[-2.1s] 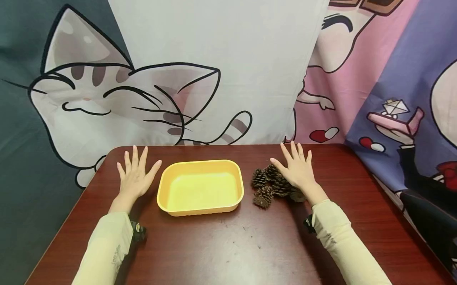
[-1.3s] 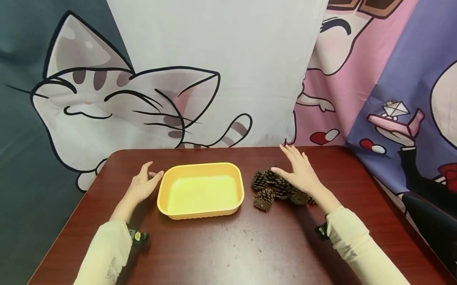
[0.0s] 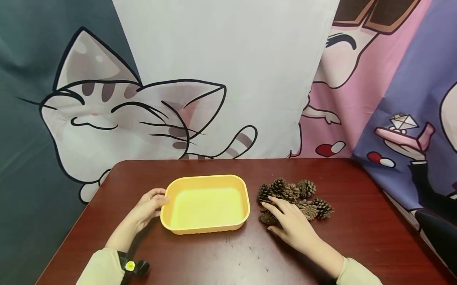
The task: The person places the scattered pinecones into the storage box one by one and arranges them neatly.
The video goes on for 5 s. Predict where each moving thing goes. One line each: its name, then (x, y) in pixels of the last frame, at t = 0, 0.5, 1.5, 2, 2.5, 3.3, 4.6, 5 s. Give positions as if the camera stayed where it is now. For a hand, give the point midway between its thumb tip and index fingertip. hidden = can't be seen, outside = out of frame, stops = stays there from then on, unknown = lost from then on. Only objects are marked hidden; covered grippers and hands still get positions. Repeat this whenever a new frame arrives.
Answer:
brown pinecone: (268, 217) (269, 219) (270, 213) (260, 201) (225, 198) (185, 215) (186, 220) (187, 219)
right hand: (266, 217) (266, 221) (266, 213) (255, 203) (221, 199) (179, 219) (175, 212) (183, 203)

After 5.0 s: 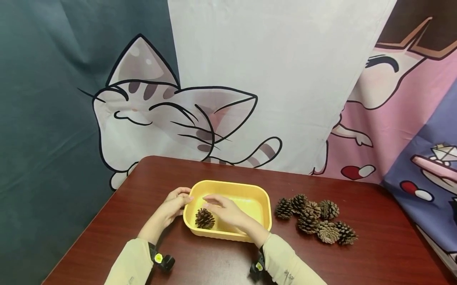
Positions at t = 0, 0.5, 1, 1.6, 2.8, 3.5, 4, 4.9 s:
brown pinecone: (283, 208) (283, 208) (283, 208) (283, 208) (284, 210) (285, 200) (262, 189) (220, 198)
right hand: (203, 203) (252, 204) (284, 203) (284, 206) (281, 211) (279, 200) (258, 190) (217, 200)

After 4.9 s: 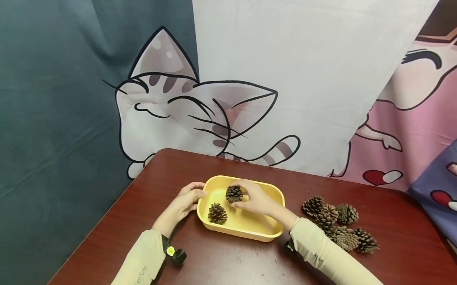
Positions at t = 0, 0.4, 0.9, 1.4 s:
brown pinecone: (234, 194) (228, 198) stops

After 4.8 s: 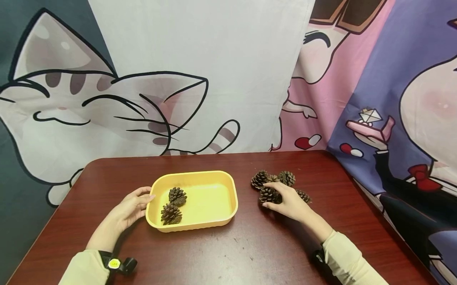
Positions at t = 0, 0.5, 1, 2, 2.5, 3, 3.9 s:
brown pinecone: (269, 196) (252, 189) (222, 196) (190, 211) (183, 212) (190, 211) (189, 213)
right hand: (264, 195) (251, 187) (221, 195) (185, 213) (178, 214) (177, 213) (217, 190)

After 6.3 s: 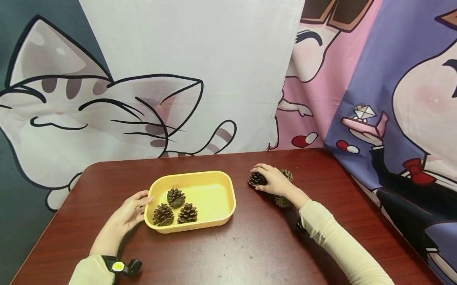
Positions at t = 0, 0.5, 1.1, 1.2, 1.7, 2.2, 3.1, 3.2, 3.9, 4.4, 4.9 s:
brown pinecone: (257, 180) (256, 180) (246, 174) (244, 172) (224, 172) (204, 184) (187, 192) stops
right hand: (253, 180) (252, 181) (244, 175) (242, 173) (223, 173) (202, 185) (183, 194) (182, 196) (185, 191) (210, 185) (238, 181)

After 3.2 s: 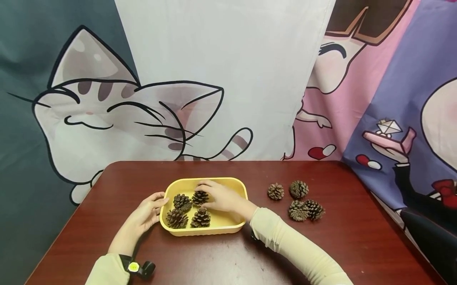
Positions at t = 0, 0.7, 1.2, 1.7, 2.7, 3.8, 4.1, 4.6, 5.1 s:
small brown pinecone: (276, 192) (276, 192) (276, 192) (276, 192) (277, 191) (276, 190) (271, 185) (255, 189) (238, 200)
right hand: (196, 199) (200, 195) (225, 190) (253, 188) (273, 191) (273, 190) (268, 186) (251, 190) (234, 203)

